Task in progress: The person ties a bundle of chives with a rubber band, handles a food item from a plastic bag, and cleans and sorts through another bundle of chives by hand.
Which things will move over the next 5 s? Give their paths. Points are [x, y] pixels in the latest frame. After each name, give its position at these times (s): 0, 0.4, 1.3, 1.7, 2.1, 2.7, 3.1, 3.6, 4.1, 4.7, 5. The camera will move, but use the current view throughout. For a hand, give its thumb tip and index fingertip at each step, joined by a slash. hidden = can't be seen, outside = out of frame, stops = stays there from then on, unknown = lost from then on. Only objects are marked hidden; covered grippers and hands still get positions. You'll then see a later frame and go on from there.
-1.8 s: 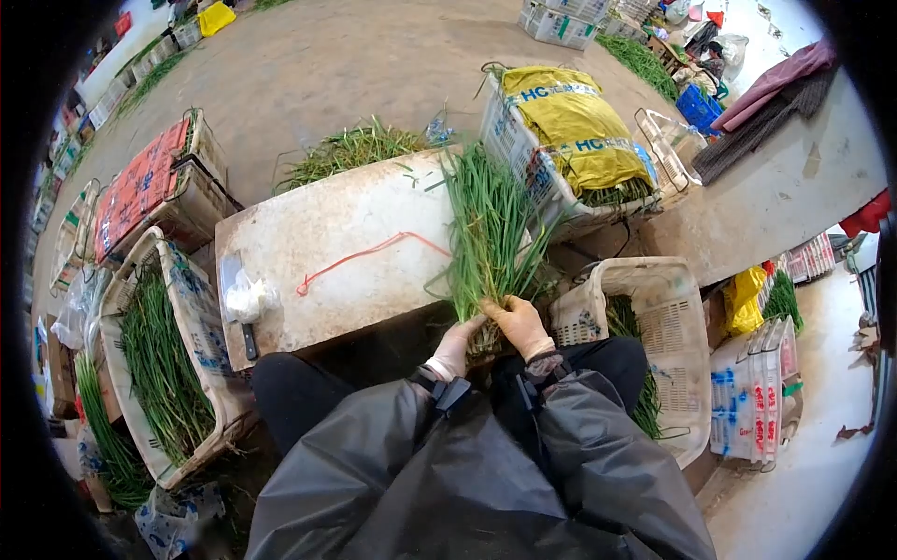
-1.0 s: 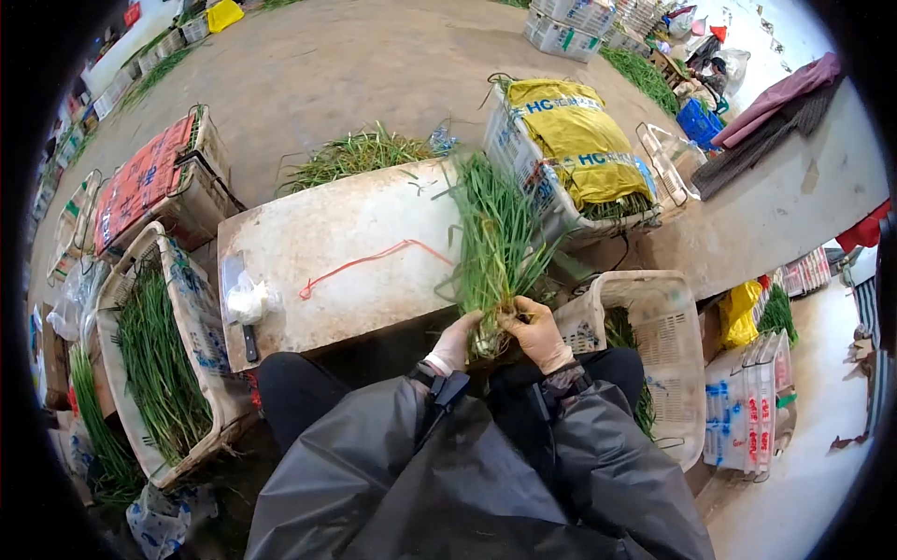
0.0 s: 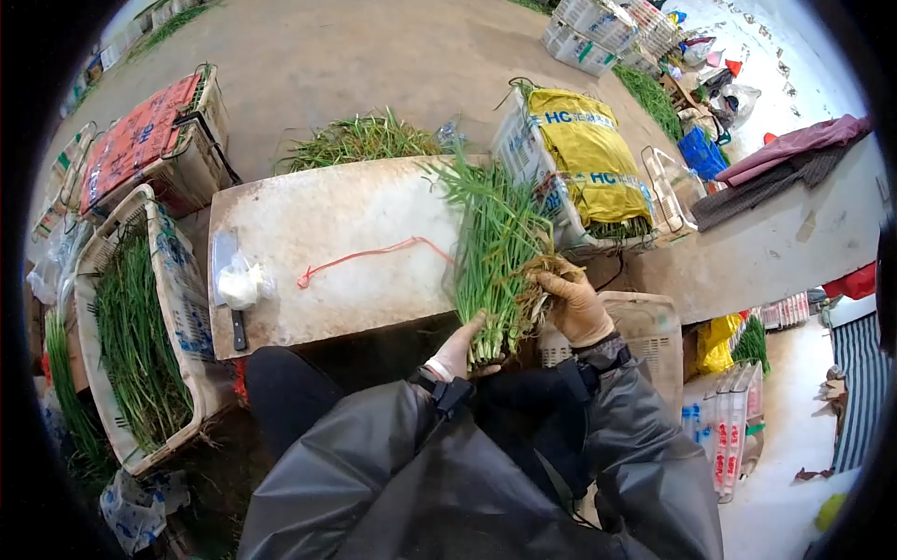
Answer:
large bunch of green chives: [493, 255] [497, 256] [493, 252] [498, 253] [492, 244] [502, 250] [503, 264] [503, 276] [499, 272] [510, 270] [512, 272]
handful of wilted chive leaves: [533, 274] [522, 311] [507, 284] [500, 77] [452, 10] hidden hidden hidden hidden hidden hidden
left hand: [482, 315]/[501, 325] [492, 324]/[500, 327] [498, 335]/[504, 327] [502, 353]/[498, 343] [506, 351]/[503, 344] [515, 347]/[515, 341] [511, 371]/[489, 343] [473, 331]/[462, 325] [487, 319]/[482, 314] [418, 393]/[415, 380] [468, 343]/[460, 320]
right hand: [541, 275]/[531, 260] [526, 308]/[518, 295] [518, 303]/[505, 277] [554, 52]/[544, 31] [498, 42]/[512, 22] [517, 349]/[513, 350] [485, 342]/[478, 330] [488, 350]/[488, 335] [478, 354]/[491, 326] [495, 342]/[493, 335] [497, 342]/[496, 332]

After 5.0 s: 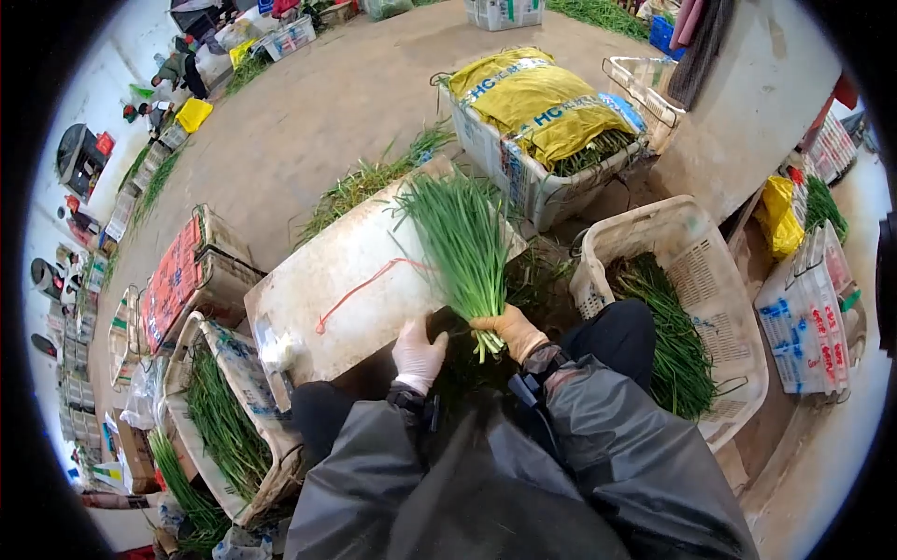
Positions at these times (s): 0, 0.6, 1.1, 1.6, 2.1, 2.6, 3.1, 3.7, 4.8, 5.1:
small bunch of green chives: hidden hidden [423, 266] [420, 265] [405, 260] [404, 272] [408, 286] [415, 294] [416, 286] [410, 293]
left hand: [444, 331]/[430, 314] [456, 318]/[469, 318] [441, 326]/[457, 321] [445, 323]/[453, 325] [415, 317]/[437, 332] [412, 336]/[430, 344] [442, 376]/[455, 364] [425, 349]/[429, 353] [397, 334]/[417, 349] [433, 360]/[433, 370]
right hand: [472, 321]/[473, 312] [475, 307]/[473, 301] [480, 287]/[487, 283] [476, 276]/[506, 267] [475, 260]/[499, 248] [424, 332]/[428, 342] [431, 345]/[430, 352] [431, 348]/[432, 353] [436, 351]/[435, 355] [447, 361]/[449, 362]

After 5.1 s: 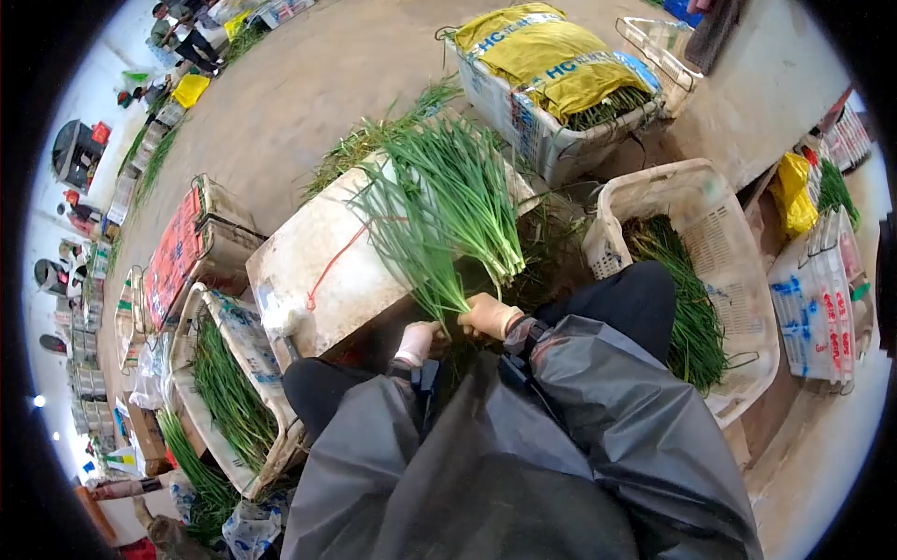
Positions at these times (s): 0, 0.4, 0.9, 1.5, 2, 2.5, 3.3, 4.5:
small bunch of green chives: [418, 249] [418, 255] [420, 249] [418, 251] [426, 244] [426, 236] [406, 243] [372, 243]
left hand: [441, 320]/[442, 330] [435, 309]/[435, 312] [442, 301]/[453, 307] [440, 306]/[450, 305] [360, 311]/[359, 313] [403, 307]/[415, 309] [427, 307]/[432, 308] [400, 306]/[406, 331]
right hand: [456, 321]/[459, 322] [449, 310]/[454, 315] [445, 316]/[448, 320] [443, 309]/[444, 311] [464, 308]/[471, 306] [455, 304]/[461, 305] [449, 286]/[445, 277] [407, 238]/[409, 237]

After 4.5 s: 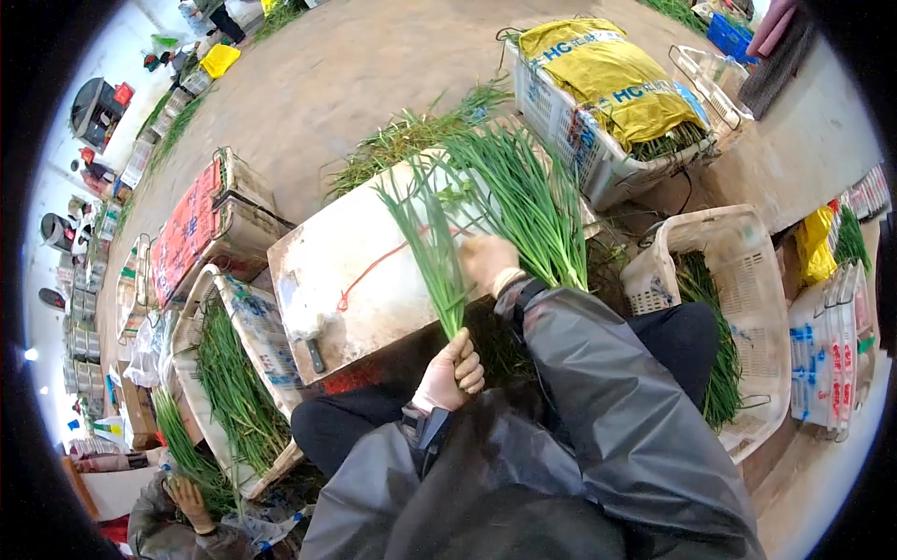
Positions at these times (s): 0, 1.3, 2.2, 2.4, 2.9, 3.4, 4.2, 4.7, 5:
small bunch of green chives: [433, 256] [459, 254] [478, 248] [479, 249] [483, 249] [477, 250] [479, 249] [493, 246] [494, 246]
left hand: [458, 330]/[462, 357] [504, 297]/[524, 301] [517, 298]/[528, 304] [524, 310]/[526, 306] [519, 304]/[524, 307] [510, 299]/[518, 304] [520, 301]/[520, 309] [522, 291]/[533, 301] [523, 304]/[530, 307]
right hand: [464, 252]/[465, 250] [533, 306]/[547, 301] [548, 311]/[575, 305] [566, 302]/[574, 297] [569, 297]/[579, 288] [551, 310]/[554, 308] [575, 309]/[586, 313] [561, 303]/[563, 300] [544, 334]/[539, 325]

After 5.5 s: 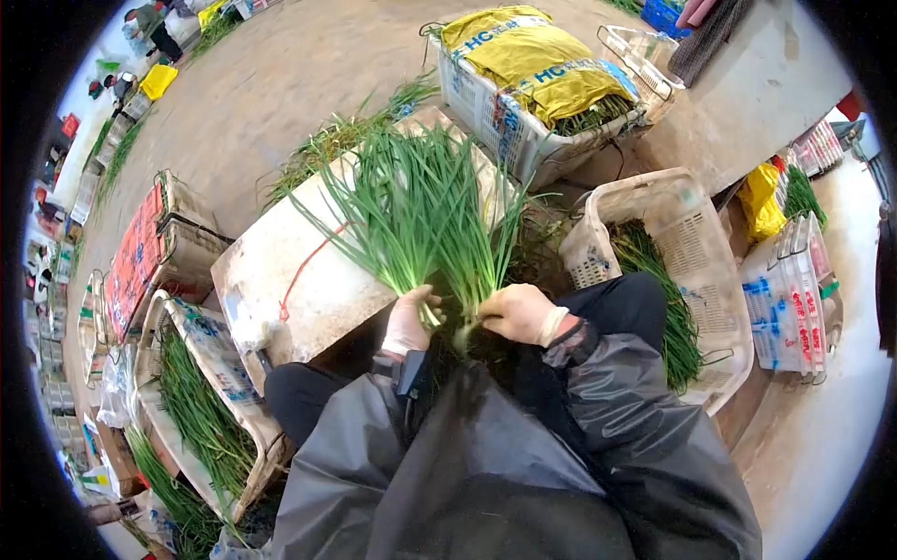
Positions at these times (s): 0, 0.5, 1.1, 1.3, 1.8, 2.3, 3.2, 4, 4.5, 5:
small bunch of green chives: [394, 227] [394, 227] [421, 227] [422, 231] [405, 228] [399, 228] [396, 231] [416, 232] stops
left hand: [425, 286]/[426, 293] [430, 285]/[424, 292] [452, 288]/[461, 284] [456, 292]/[464, 288] [443, 287]/[445, 289] [435, 286]/[435, 290] [437, 286]/[439, 289] [456, 296]/[462, 296] [452, 295]/[452, 290] [441, 289]/[449, 290]
right hand: [485, 326]/[482, 320] [502, 317]/[520, 325] [470, 302]/[478, 294] [463, 314]/[467, 304] [485, 308]/[500, 313] [510, 382]/[513, 369] [494, 282]/[499, 270] [474, 302]/[475, 301] [498, 284]/[501, 287] [468, 285]/[472, 281]

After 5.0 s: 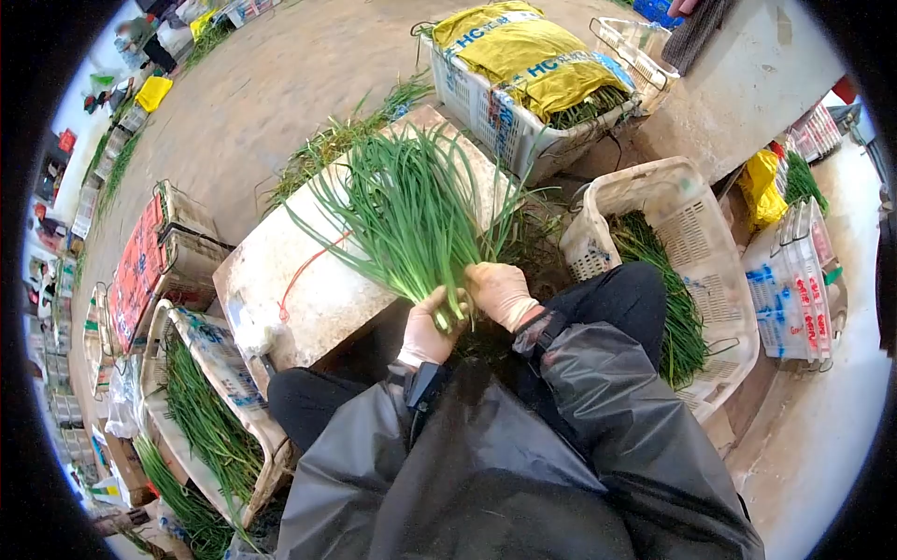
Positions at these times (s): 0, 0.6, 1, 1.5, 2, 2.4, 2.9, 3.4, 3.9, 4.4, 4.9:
small bunch of green chives: [413, 234] [405, 233] [408, 234] [400, 232] [398, 234] [408, 233] [403, 233] [405, 235] [405, 233] [389, 231] [392, 231]
left hand: [440, 287]/[449, 288] [442, 296]/[445, 295] [441, 297]/[447, 290] [431, 291]/[439, 283] [442, 294]/[450, 292] [443, 292]/[442, 292] [438, 294]/[442, 289] [445, 293]/[445, 284] [447, 296]/[449, 287] [430, 288]/[428, 288] [435, 288]/[435, 290]
right hand: [467, 282]/[472, 278] [506, 234]/[516, 196] [486, 201]/[489, 200] [480, 287]/[499, 283] [468, 307]/[474, 293] [468, 304]/[465, 300] [510, 249]/[512, 245] [483, 291]/[492, 284] [499, 260]/[506, 261] [485, 284]/[496, 283] [474, 288]/[483, 283]

